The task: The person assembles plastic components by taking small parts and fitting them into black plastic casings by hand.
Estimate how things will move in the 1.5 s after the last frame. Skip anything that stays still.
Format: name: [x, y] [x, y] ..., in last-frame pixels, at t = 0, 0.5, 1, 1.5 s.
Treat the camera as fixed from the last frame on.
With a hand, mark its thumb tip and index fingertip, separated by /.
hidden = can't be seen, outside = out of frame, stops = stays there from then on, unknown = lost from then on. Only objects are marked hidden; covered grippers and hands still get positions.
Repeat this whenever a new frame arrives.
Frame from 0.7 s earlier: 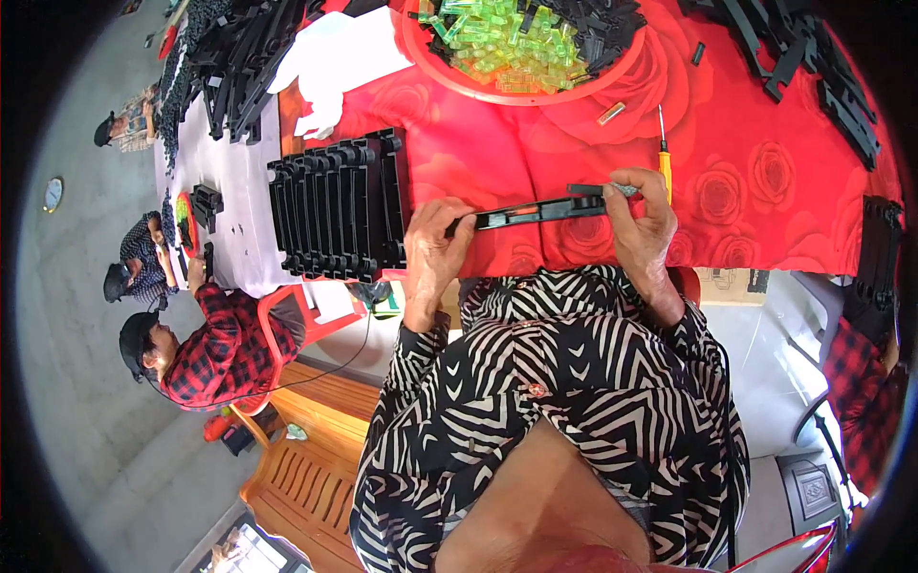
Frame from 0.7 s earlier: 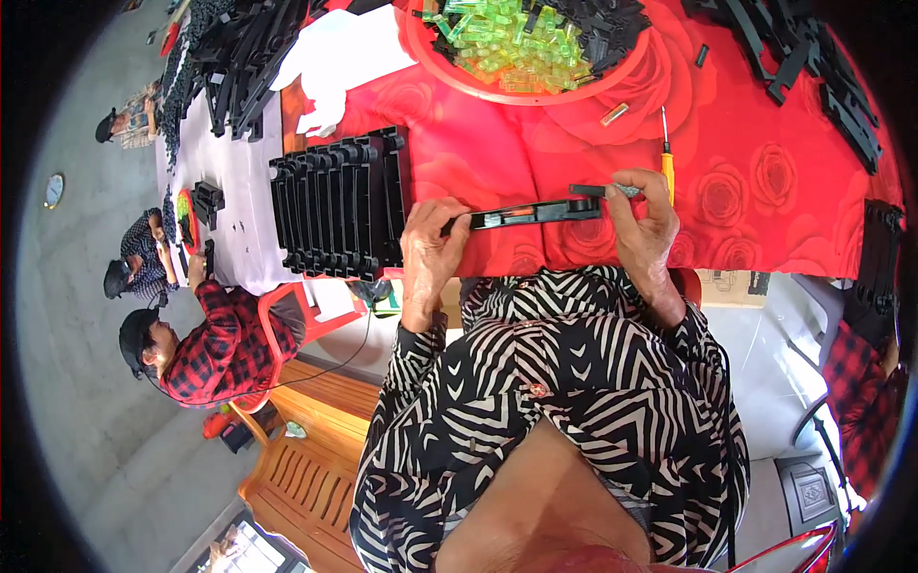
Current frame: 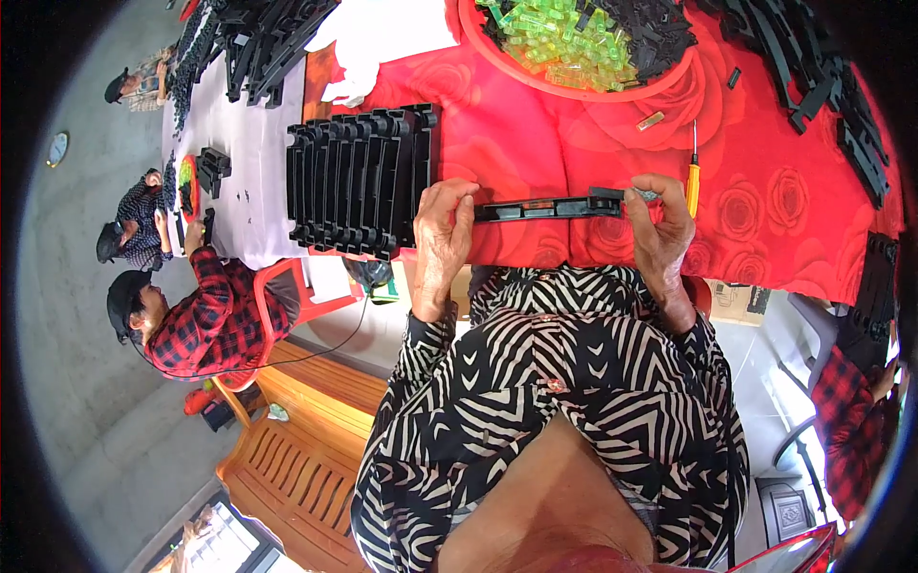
long black plastic casing: [542, 209] [544, 207] [554, 198] [557, 186]
small gray blade tool: [620, 193] [614, 196] [613, 199] [587, 188]
left hand: [471, 201]/[471, 188] [509, 229]/[499, 189] [525, 226]/[508, 208] [531, 215]/[532, 199]
right hand: [630, 195]/[636, 182] [622, 197]/[629, 184] [623, 201]/[627, 187] [599, 184]/[598, 167]

